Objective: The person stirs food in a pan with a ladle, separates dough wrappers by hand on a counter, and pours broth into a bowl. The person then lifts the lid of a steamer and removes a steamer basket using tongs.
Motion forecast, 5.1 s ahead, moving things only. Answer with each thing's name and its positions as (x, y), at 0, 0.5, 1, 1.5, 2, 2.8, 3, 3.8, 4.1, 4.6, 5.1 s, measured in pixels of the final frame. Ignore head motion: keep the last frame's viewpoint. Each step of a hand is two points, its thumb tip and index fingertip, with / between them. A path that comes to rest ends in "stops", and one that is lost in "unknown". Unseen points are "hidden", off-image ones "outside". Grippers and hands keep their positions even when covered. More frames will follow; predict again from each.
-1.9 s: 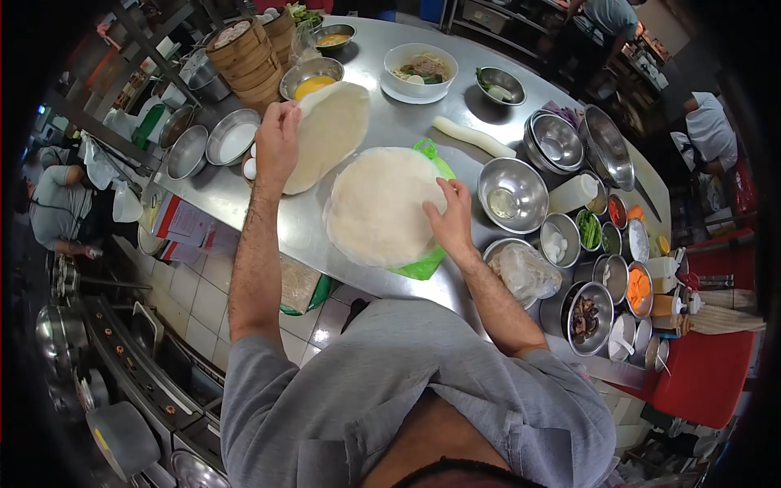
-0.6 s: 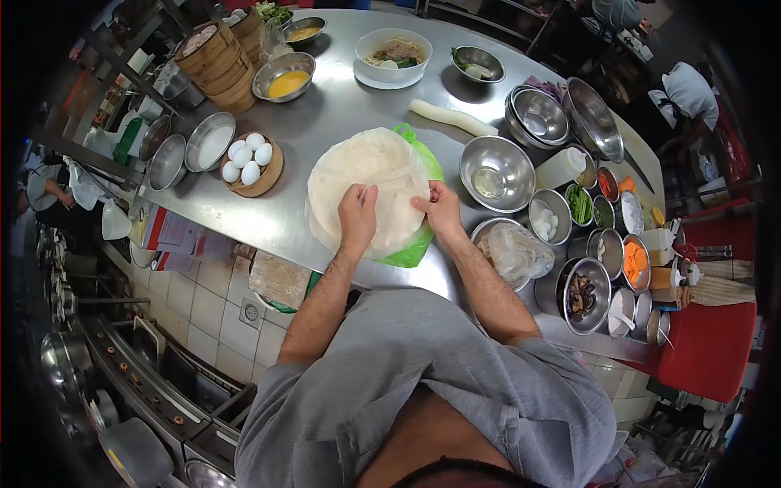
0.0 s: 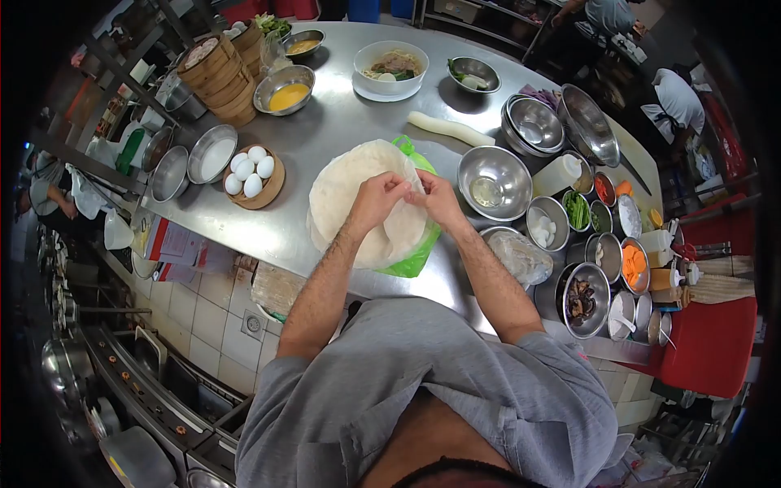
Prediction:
left hand: (407, 185)/(403, 189) (385, 184)/(384, 188) (389, 174)/(385, 177) (377, 181)/(371, 184) (361, 182)/(357, 187) (360, 177)/(352, 175) (370, 156)/(355, 149) (341, 169)/(335, 171) (352, 182)/(341, 179) (328, 261)/(304, 243) (361, 435)/(360, 437)
right hand: (404, 193)/(403, 173) (416, 191)/(412, 178) (401, 179)/(399, 168) (393, 171)/(392, 161) (403, 166)/(401, 158) (387, 156)/(387, 148) (378, 156)/(382, 147) (380, 161)/(390, 147) (389, 170)/(400, 154) (362, 168)/(368, 143) (263, 404)/(250, 398)

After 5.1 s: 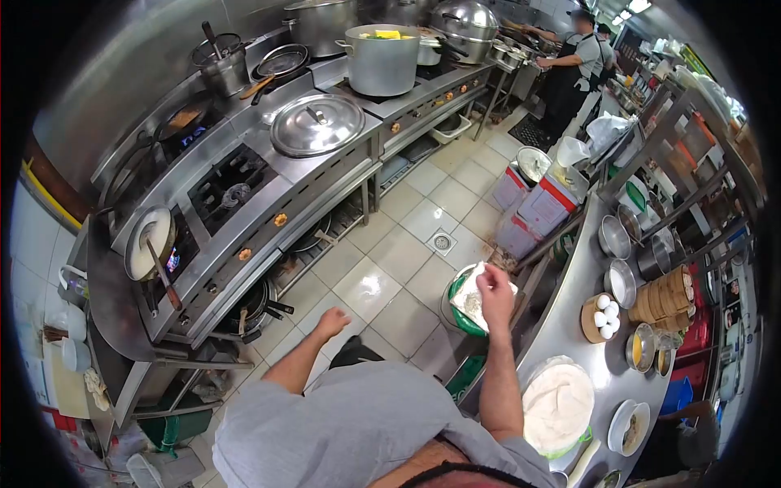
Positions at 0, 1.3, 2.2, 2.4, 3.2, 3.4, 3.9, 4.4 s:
metal ladle with wooden handle: (159, 266) (155, 263) (158, 249) (149, 258) (156, 249) (164, 239) (144, 269) (160, 255)
left hand: (352, 321)/(345, 317) (184, 325)/(192, 320) (190, 323)/(192, 321) (186, 323)/(189, 320) (186, 320)/(187, 320) (187, 318)/(191, 319) (151, 291)/(153, 295) (162, 309)/(160, 307)
right hand: (479, 278)/(486, 268) (175, 291)/(171, 274) (161, 272)/(164, 259) (152, 275)/(156, 268) (175, 281)/(169, 260) (176, 271)/(174, 250) (145, 295)/(153, 280) (172, 307)/(169, 278)

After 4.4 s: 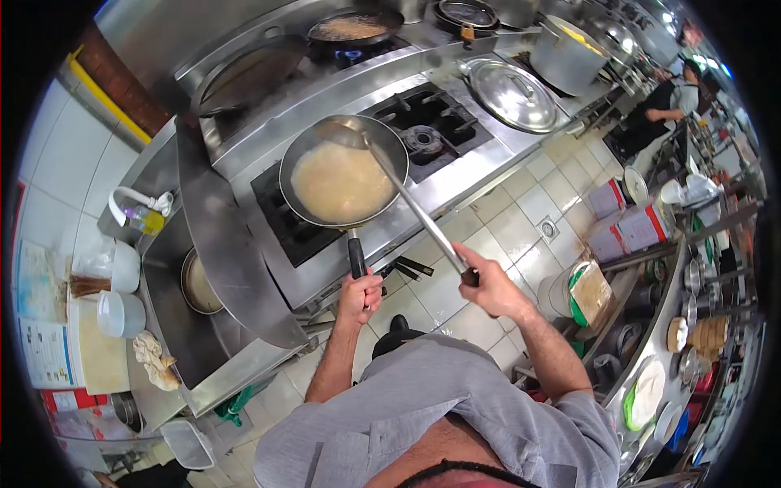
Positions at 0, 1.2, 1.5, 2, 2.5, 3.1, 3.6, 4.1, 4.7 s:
frying pan with black handle: (344, 171) (625, 266) (666, 307) (693, 377) (695, 393) (698, 372) (699, 373) stops
metal ladle with wooden handle: (410, 201) (653, 356) (683, 361) (705, 402) (710, 414) (692, 418) (691, 415) (696, 396) (710, 400)
left hand: (379, 278)/(369, 274) (599, 338)/(598, 333) (637, 336)/(638, 333) (670, 378)/(671, 375) (680, 384)/(681, 379) (687, 362)/(687, 358) (686, 365)/(686, 361) (684, 370)/(685, 365) (685, 371)/(686, 368)
right hand: (467, 289)/(454, 245) (651, 392)/(637, 371) (675, 392)/(667, 379) (697, 418)/(695, 417) (705, 427)/(703, 427) (688, 420)/(684, 424) (675, 425)/(678, 428) (690, 412)/(685, 412) (705, 415)/(702, 414)

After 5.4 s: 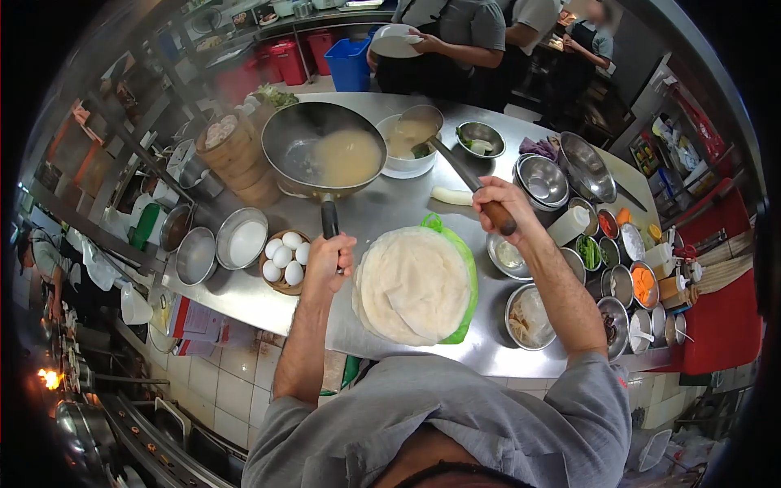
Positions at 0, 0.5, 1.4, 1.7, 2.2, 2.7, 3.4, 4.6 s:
frying pan with black handle: (325, 149) (347, 113) (363, 99) (368, 98) (365, 95) (383, 89) (363, 129) outside
metal ladle with wooden handle: (454, 163) (462, 175) (473, 171) (461, 170) (454, 164) (462, 171) (431, 187) outside
left hand: (352, 238)/(343, 240) (363, 189)/(354, 192) (369, 180)/(363, 184) (372, 181)/(365, 186) (370, 184)/(364, 190) (371, 190)/(362, 187) (372, 252)/(362, 249) outside
right hand: (479, 195)/(478, 182) (475, 234)/(474, 206) (481, 225)/(482, 197) (474, 222)/(475, 192) (472, 229)/(474, 198) (472, 239)/(478, 206) (457, 256)/(447, 217) outside

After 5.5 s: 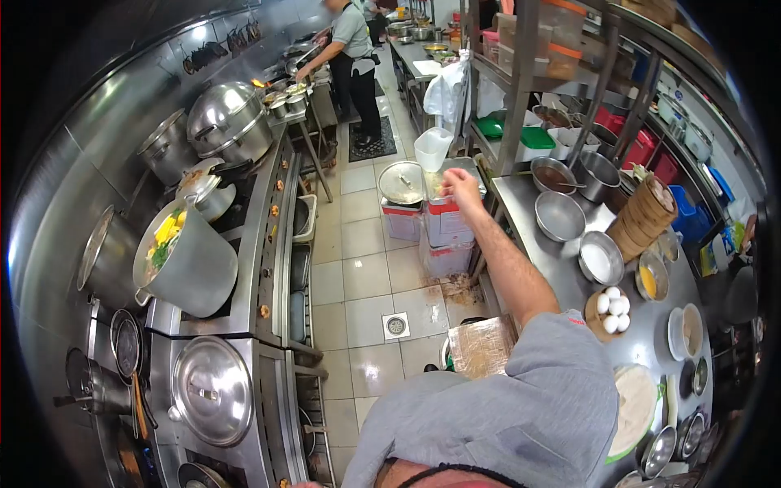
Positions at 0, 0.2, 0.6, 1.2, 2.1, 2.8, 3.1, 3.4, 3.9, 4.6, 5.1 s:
long metal tongs: (465, 104) (465, 104) (465, 104) (465, 103) (398, 59) (337, 76) (328, 72) (320, 65) (292, 49) (258, 46) (252, 57)
domed steel steamer lid: (225, 113) (225, 113) (225, 113) (225, 113) (225, 113) (228, 107) (228, 114) (216, 111) (191, 116) stops
left hand: outside/(287, 487) (303, 421)/(314, 423) (329, 323)/(327, 328) (337, 208)/(334, 211) (375, 82)/(373, 72) (217, 77)/(212, 79) (210, 82)/(204, 85) (200, 80)/(193, 82) (173, 90)/(168, 94) (165, 96)/(161, 99) (164, 97)/(160, 100)
right hand: (447, 166)/(447, 166) (449, 146)/(450, 147) (446, 123)/(454, 121) (456, 105)/(466, 107) (394, 59)/(398, 57) (337, 67)/(336, 71) (325, 66)/(325, 69) (318, 61)/(316, 64) (305, 30)/(293, 35) (257, 39)/(253, 44) (245, 57)/(245, 60)

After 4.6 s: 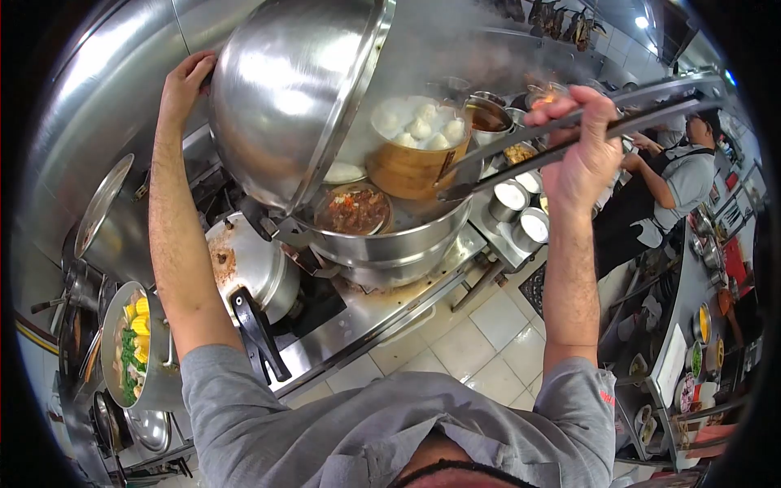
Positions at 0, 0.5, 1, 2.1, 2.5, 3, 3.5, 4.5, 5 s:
long metal tongs: (580, 131) (526, 138) (517, 151) (458, 116) (449, 119) (444, 118) (436, 120) (451, 121) (529, 122)
bamboo steamer basket with dumplings: (419, 144) (415, 144) (413, 142) (400, 139) stops
left hand: (209, 58)/(214, 54) (208, 57)/(214, 54) (206, 59)/(212, 55) (209, 56)/(215, 51) (209, 55)/(215, 51) (212, 54)/(218, 50) (216, 51)/(222, 47) (222, 50)/(227, 46) (215, 54)/(220, 50)
right hand: (604, 101)/(572, 98) (500, 112)/(498, 120) (508, 119)/(505, 131) (446, 96)/(437, 98) (417, 107)/(424, 113) (406, 103)/(419, 115) (398, 105)/(409, 115) (415, 107)/(427, 111) (508, 93)/(510, 105)

